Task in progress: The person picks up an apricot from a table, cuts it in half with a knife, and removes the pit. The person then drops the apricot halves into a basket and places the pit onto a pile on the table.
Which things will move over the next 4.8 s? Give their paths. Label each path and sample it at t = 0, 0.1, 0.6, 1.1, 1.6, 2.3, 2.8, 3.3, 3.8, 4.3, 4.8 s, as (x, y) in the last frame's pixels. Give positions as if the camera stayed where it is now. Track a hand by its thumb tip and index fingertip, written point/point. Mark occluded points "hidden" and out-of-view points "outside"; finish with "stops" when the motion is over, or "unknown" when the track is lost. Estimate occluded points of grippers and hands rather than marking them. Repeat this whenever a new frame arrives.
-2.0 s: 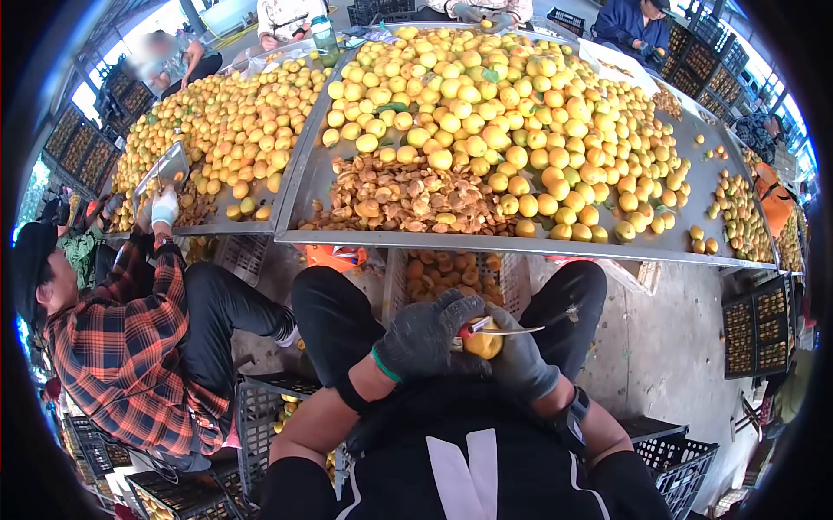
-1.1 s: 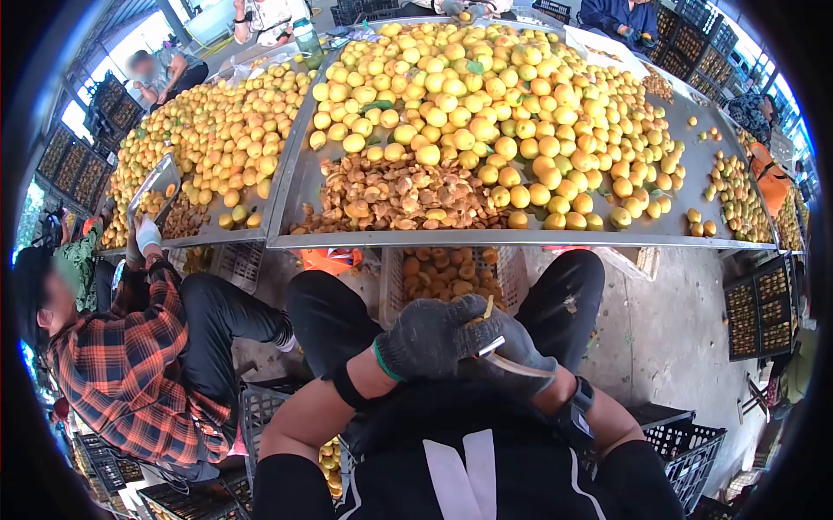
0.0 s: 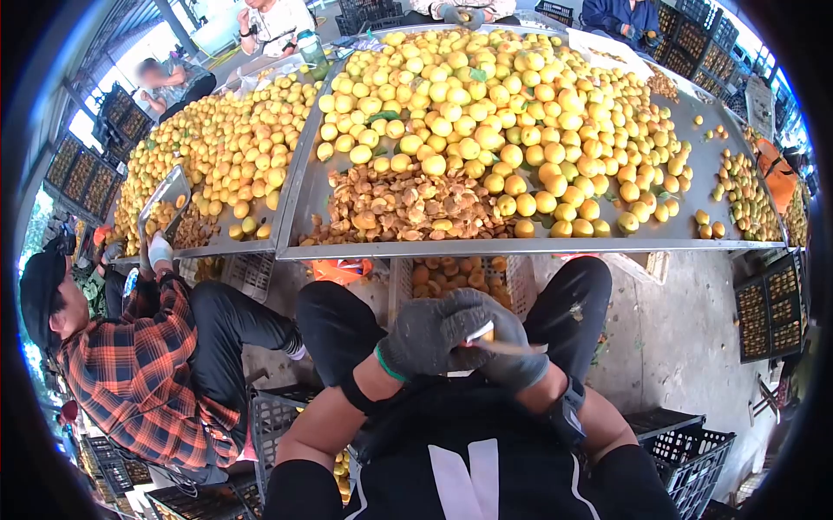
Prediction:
red-handled curved knife: (482, 342) (481, 340) (445, 271) (434, 262) (410, 261) (417, 290) (428, 288) (427, 278) (410, 278) (413, 285) (423, 288)
yellow-orange apricot: (484, 334) (491, 326) (471, 318) (479, 341) (463, 355) (478, 346) (477, 372) (477, 364) (475, 354) (472, 362) (468, 363)
left hand: (488, 349)/(479, 305) (493, 340)/(489, 310) (469, 290)/(470, 276) (453, 274)/(450, 272) (430, 266)/(444, 250) (417, 263)/(437, 246) (446, 288)/(460, 284) (449, 272)/(450, 261) (431, 262)/(439, 267) (437, 278)/(448, 278) (449, 286)/(452, 286)
right hand: (454, 339)/(456, 298) (476, 310)/(462, 291) (478, 286)/(471, 293) (471, 324)/(454, 311) (449, 327)/(431, 336) (491, 323)/(460, 331) (468, 348)/(446, 353) (475, 332)/(450, 346) (470, 354)/(455, 337) (478, 356)/(457, 345) (470, 354)/(455, 343)

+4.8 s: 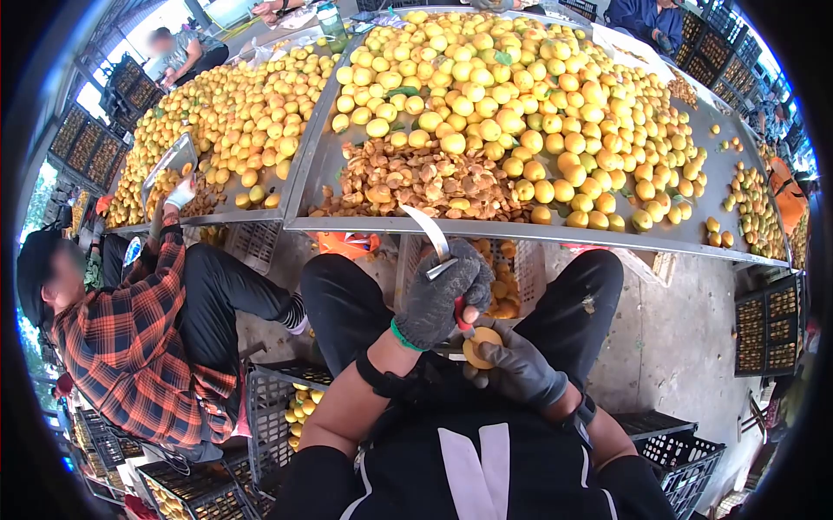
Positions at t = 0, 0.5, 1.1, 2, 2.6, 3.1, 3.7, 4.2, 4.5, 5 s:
red-handled curved knife: (445, 265) (429, 261) (430, 259) (418, 275) (396, 300) (386, 322) (426, 323) (472, 272) (496, 310) (492, 312)
yellow-orange apricot: (483, 347) (488, 347) (485, 359) (501, 327) hidden hidden hidden hidden hidden hidden
yellow-orange apricot: hidden hidden hidden hidden hidden hidden (576, 139) (513, 260) (513, 278) (514, 310)
left hand: (472, 265)/(476, 265) (448, 251)/(456, 269) (455, 249)/(470, 266) (403, 224)/(413, 242) (373, 252)/(385, 259) (372, 272)/(381, 284) (422, 311)/(424, 313) (470, 275)/(463, 268) (490, 313)/(487, 305) (483, 324)/(478, 300)
right hand: (487, 338)/(469, 326) (494, 344)/(477, 323) (469, 380)/(475, 345) (513, 307)/(494, 305) (502, 266)/(492, 266) (518, 185)/(500, 207) (570, 147)/(584, 136) (507, 264)/(500, 243) (516, 295)/(511, 281) (497, 337)/(504, 296)

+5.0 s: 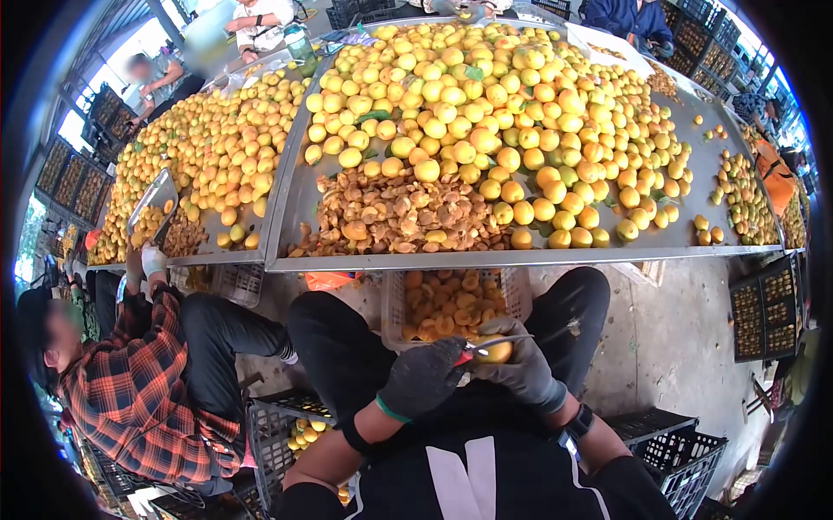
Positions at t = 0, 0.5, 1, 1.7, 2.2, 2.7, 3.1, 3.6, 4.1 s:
red-handled curved knife: (472, 351) (474, 357) (491, 339) (470, 371) (468, 378) (469, 365) (467, 359) (465, 345) (471, 339)
yellow-orange apricot: (493, 350) (498, 355) (505, 341) (522, 343) (516, 358) (512, 349) (507, 347) (504, 332) (493, 321)
left hand: (465, 363)/(458, 340) (461, 368)/(464, 345) (486, 356)/(482, 332) (478, 383)/(470, 356) (464, 386)/(462, 364) (460, 370)/(466, 348) (460, 369)/(462, 346) (467, 362)/(455, 335) (471, 352)/(458, 327)
right hand: (478, 377)/(483, 336) (477, 385)/(494, 341) (501, 349)/(498, 322) (505, 376)/(522, 325) (495, 390)/(516, 339) (495, 370)/(513, 330) (484, 371)/(503, 325) (495, 356)/(496, 302) (497, 339)/(491, 297)

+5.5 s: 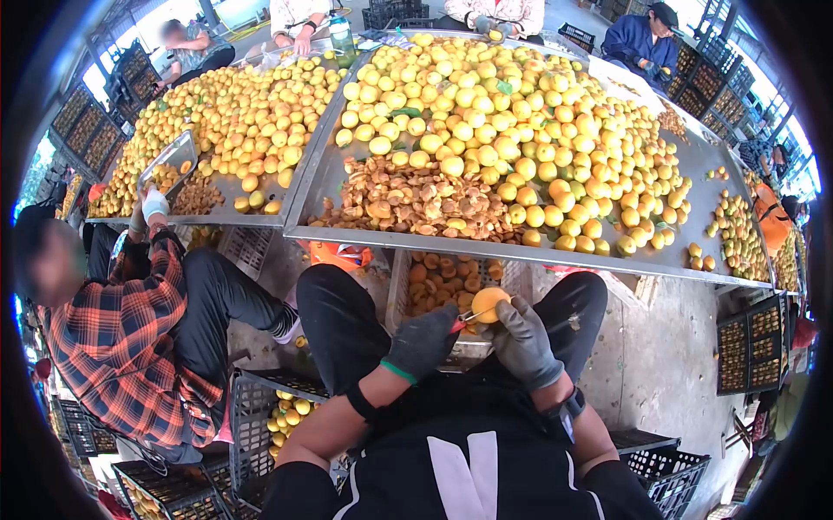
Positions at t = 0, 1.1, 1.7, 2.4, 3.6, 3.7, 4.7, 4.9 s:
red-handled curved knife: (462, 321) (479, 309) (476, 325) (448, 261) (392, 274) (385, 273) (400, 309) (410, 320)
left hand: (455, 329)/(452, 313) (505, 330)/(495, 300) (502, 346)/(497, 295) (465, 272)/(463, 274) (416, 282)/(424, 279) (405, 279)/(417, 279) (419, 322)/(423, 324) (426, 335)/(425, 335)
right hand: (507, 302)/(491, 289) (516, 294)/(494, 294) (478, 322)/(494, 285) (519, 287)/(498, 281) (487, 282)/(477, 276) (485, 288)/(472, 284) (584, 228)/(593, 211) (577, 215)/(587, 203)

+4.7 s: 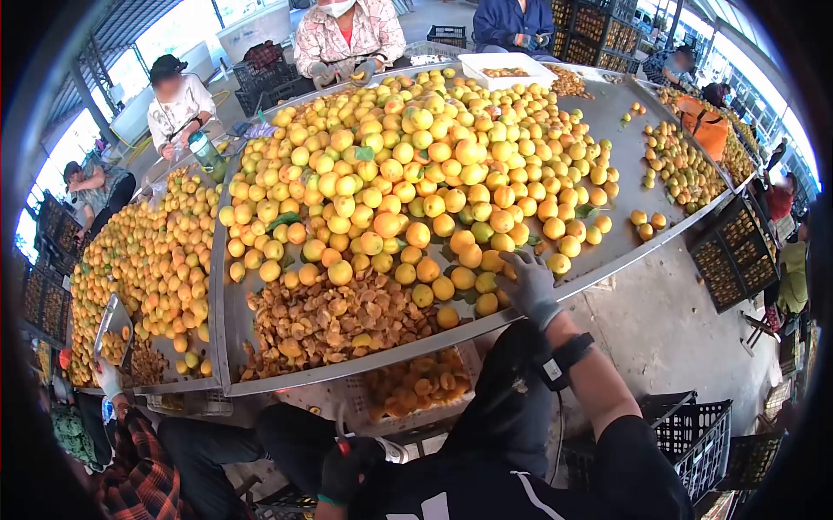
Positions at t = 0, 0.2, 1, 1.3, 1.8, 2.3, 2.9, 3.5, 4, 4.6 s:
red-handled curved knife: (342, 442) (357, 445) (378, 423) (375, 427) (353, 421) (342, 418) outside outside (320, 448) (347, 422)
round orange apricot: hidden hidden (511, 283) hidden hidden hidden (330, 496) hidden hidden hidden
left hand: (364, 448)/(370, 446) (376, 455)/(378, 452) (399, 436)/(402, 430) (395, 438)/(399, 433) (374, 430)/(378, 430) (362, 425)/(367, 421) outside outside (338, 456)/(349, 448) (367, 432)/(372, 427)
right hand: (499, 282)/(503, 257) (487, 268)/(495, 248) (515, 274)/(506, 254) (487, 297)/(471, 267) (487, 229)/(473, 222) (472, 225)/(468, 212) (307, 490)/(295, 484) (300, 494)/(296, 492) (511, 281)/(510, 263) (452, 285)/(459, 250)

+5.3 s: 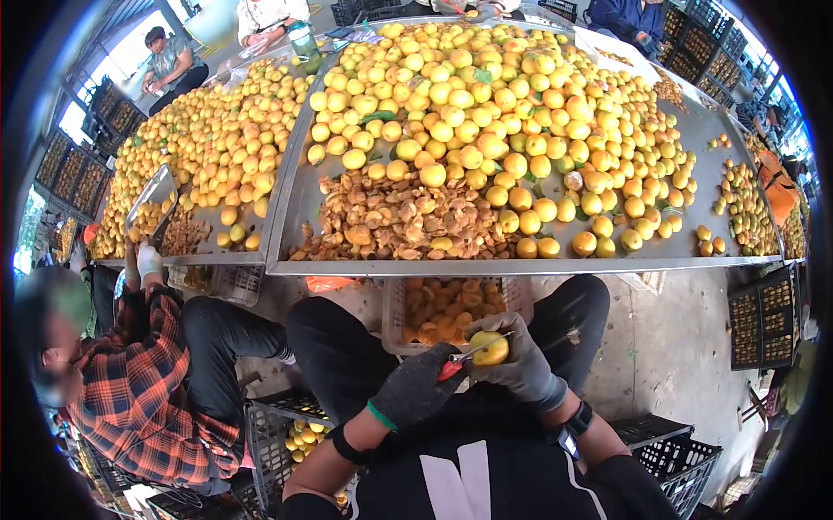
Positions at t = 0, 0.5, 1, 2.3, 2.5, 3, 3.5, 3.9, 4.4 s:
red-handled curved knife: (457, 361) (457, 379) (465, 367) (458, 391) (457, 391) (472, 359) (466, 337) (460, 340) (455, 340)
greenish-yellow apricot: (488, 348) (481, 368) (479, 365) (501, 371) (499, 375) (501, 338) (492, 320) (481, 323) (473, 317)
left hand: (463, 375)/(454, 355) (454, 387)/(454, 361) (464, 382)/(459, 356) (448, 396)/(454, 371) (447, 391)/(454, 369) (471, 377)/(464, 352) (465, 364)/(450, 329) (454, 365)/(445, 327) (455, 354)/(442, 331)
right hand: (473, 378)/(486, 329) (463, 396)/(473, 352) (470, 383)/(475, 349) (482, 406)/(495, 351) (478, 408)/(493, 355) (498, 365)/(490, 311) (488, 337)/(487, 291) (484, 336)/(478, 298) (471, 334)/(473, 298)

